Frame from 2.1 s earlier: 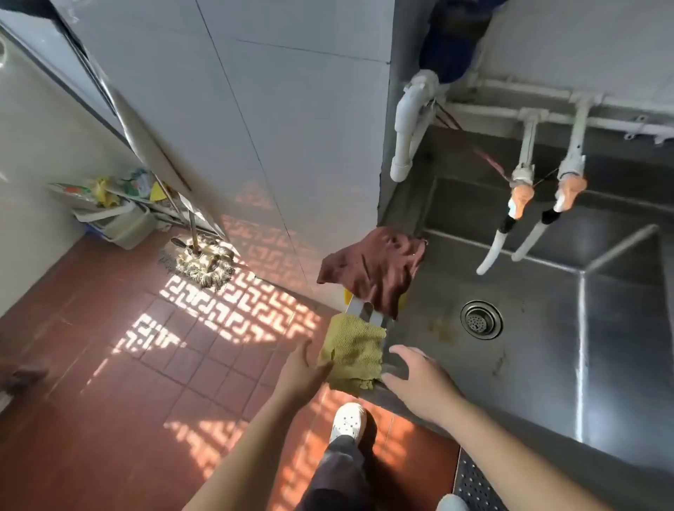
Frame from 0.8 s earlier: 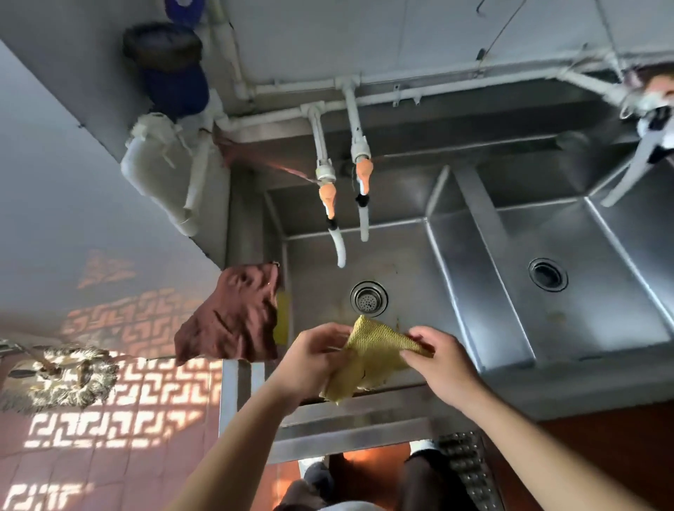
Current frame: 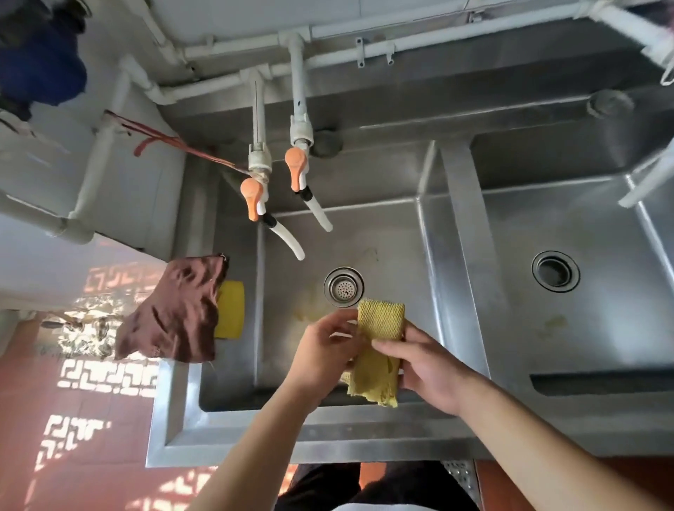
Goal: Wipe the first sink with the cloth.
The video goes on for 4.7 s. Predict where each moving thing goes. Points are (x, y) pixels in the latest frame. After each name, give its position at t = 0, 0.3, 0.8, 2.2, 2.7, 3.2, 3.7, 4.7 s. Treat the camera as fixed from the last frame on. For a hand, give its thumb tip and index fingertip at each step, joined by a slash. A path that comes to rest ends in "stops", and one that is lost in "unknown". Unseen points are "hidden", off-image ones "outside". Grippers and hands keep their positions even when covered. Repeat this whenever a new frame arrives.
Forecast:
yellow-green cleaning cloth: (377, 351) (372, 306) (386, 284) (406, 262) (401, 200) (402, 215) (414, 291) (357, 374)
left hand: (362, 341)/(369, 318) (357, 329)/(343, 289) (385, 286)/(391, 271) (414, 285)/(420, 272) (395, 206)/(396, 213) (416, 222)/(417, 221) (420, 306)/(427, 302) (368, 364)/(366, 363)
right hand: (369, 337)/(362, 322) (373, 316)/(367, 311) (390, 279)/(387, 261) (449, 212)/(456, 180) (450, 210)/(455, 181) (451, 210)/(456, 179) (450, 213)/(454, 181) (424, 304)/(427, 273)

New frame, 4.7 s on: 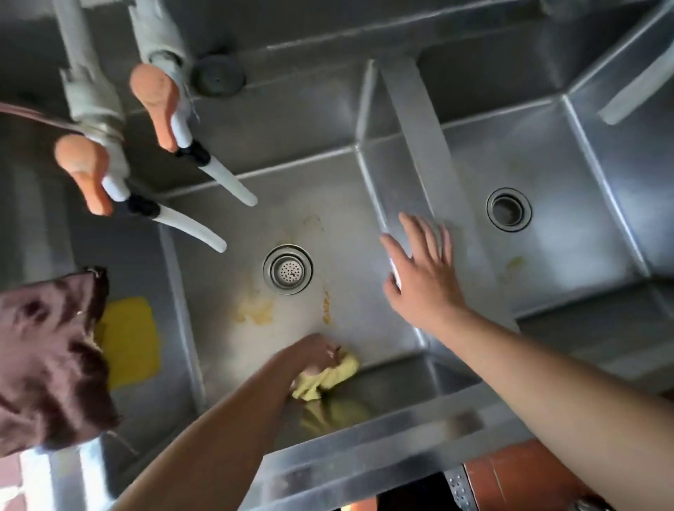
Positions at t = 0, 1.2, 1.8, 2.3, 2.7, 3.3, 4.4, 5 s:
yellow-green cleaning cloth: (325, 377) (350, 255) (312, 206) (332, 358) (326, 255) (300, 275) (306, 331) (314, 304)
left hand: (335, 361)/(332, 358) (294, 302)/(297, 296) (293, 343)/(243, 357) (287, 359)/(247, 352) (289, 360)/(254, 356) (291, 359)/(242, 348) (273, 309)/(275, 312) (298, 315)/(297, 290)
right hand: (393, 281)/(391, 242) (338, 248)/(355, 256) (323, 225)/(310, 210) (344, 355)/(334, 359) (334, 253)/(324, 254) (306, 281)/(291, 281) (308, 330)/(300, 327) (320, 300)/(292, 303)

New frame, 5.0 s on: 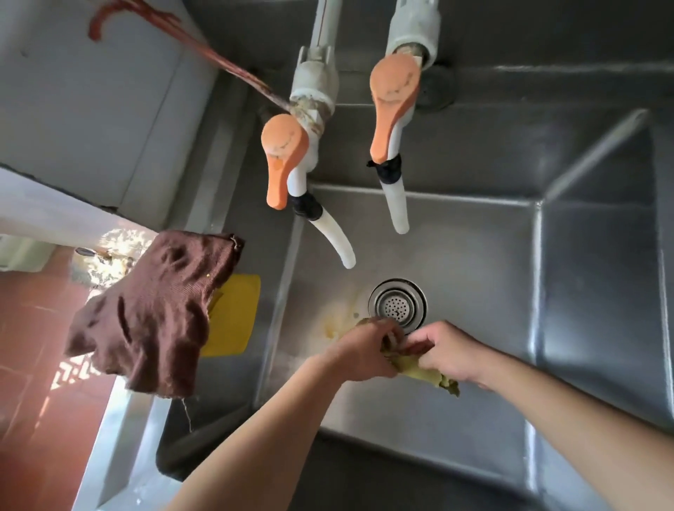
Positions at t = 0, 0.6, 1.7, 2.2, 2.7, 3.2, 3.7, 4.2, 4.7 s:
yellow-green cleaning cloth: (416, 367) (329, 213) (333, 203) (309, 302) (305, 374) (338, 365) (365, 281) (353, 410) (328, 335)
left hand: (392, 369)/(402, 339) (310, 228)/(304, 221) (328, 226)/(334, 198) (306, 313)/(318, 299) (305, 375)/(306, 366) (322, 362)/(341, 354) (344, 289)/(360, 275) (328, 400)/(357, 396) (306, 336)/(317, 330)
right hand: (426, 367)/(392, 353) (462, 347)/(476, 289) (463, 350)/(469, 280) (408, 380)/(406, 332) (430, 380)/(432, 341) (442, 386)/(442, 350) (439, 396)/(438, 349) (441, 400)/(435, 351) (445, 405)/(435, 352)

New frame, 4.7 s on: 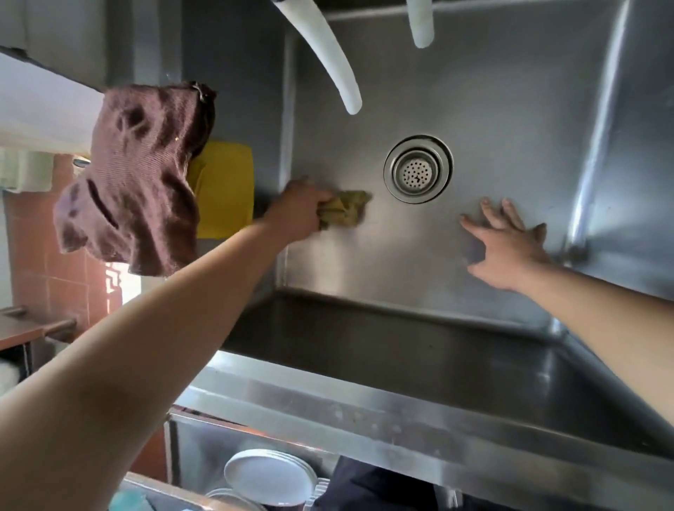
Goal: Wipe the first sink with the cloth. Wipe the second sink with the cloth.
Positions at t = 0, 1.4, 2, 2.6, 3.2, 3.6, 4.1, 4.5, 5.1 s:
yellow-green cleaning cloth: (340, 210) (331, 259) (544, 328) (494, 148) (525, 332) (396, 293) (650, 496) hidden hidden
left hand: (316, 213)/(328, 206) (349, 277)/(336, 249) (517, 339)/(517, 332) (485, 175)/(496, 142) (496, 325)/(537, 331) (393, 309)/(404, 291) outside unknown
right hand: (470, 267)/(462, 216) (470, 254)/(464, 216) (574, 215)/(559, 181) outside outside outside outside unknown

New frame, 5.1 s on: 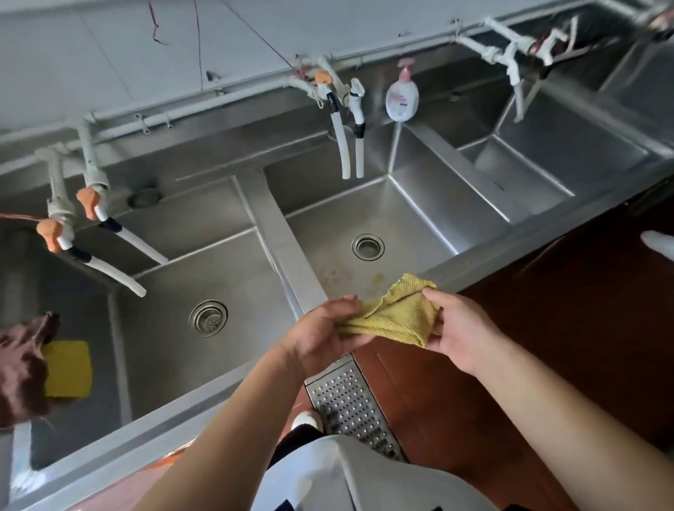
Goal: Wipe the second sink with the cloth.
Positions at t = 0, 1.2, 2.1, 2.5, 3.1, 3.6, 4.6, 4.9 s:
yellow-green cleaning cloth: (397, 313) (322, 338) (331, 331) (333, 318) (413, 248) (441, 225) (360, 202) (388, 241)
left hand: (367, 310)/(364, 302) (287, 363)/(305, 344) (304, 355)/(323, 336) (320, 300)/(329, 295) (400, 245)/(407, 226) (438, 226)/(434, 224) (366, 204)/(367, 203) (392, 244)/(395, 243)
right hand: (419, 291)/(412, 292) (337, 381)/(333, 357) (339, 372)/(342, 345) (361, 312)/(352, 305) (426, 254)/(419, 242) (443, 212)/(435, 200) (428, 167)/(421, 154) (430, 167)/(422, 154)

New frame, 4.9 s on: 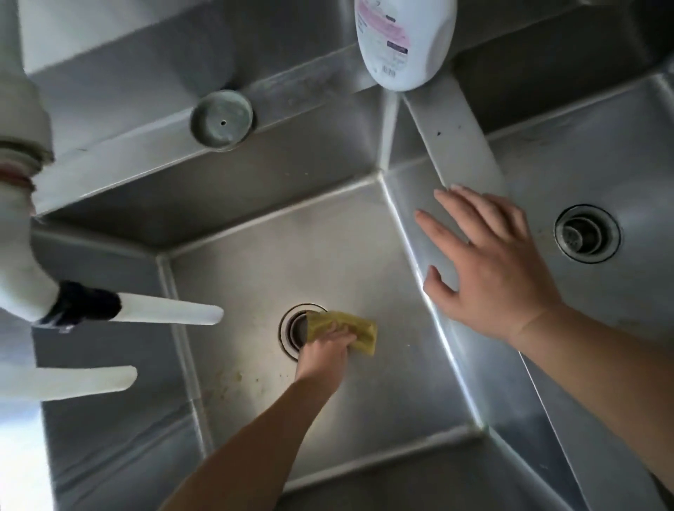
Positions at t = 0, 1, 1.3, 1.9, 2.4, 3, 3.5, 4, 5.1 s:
yellow-green cleaning cloth: (342, 331) (306, 212) (377, 197) (286, 190) (328, 181) (333, 247) (294, 474) outside (231, 347)
left hand: (346, 345)/(357, 333) (317, 209)/(306, 204) (384, 208)/(387, 196) (296, 194)/(287, 190) (356, 185)/(356, 181) (332, 257)/(317, 258) (276, 481)/(254, 461) outside (43, 431)/(25, 388)
right hand: (437, 262)/(427, 212) (437, 260)/(431, 217) (439, 258)/(430, 216) (441, 258)/(431, 218) (440, 262)/(429, 218) (437, 264)/(434, 215) (362, 447)/(372, 437) (171, 489)/(182, 475) (250, 372)/(235, 364)

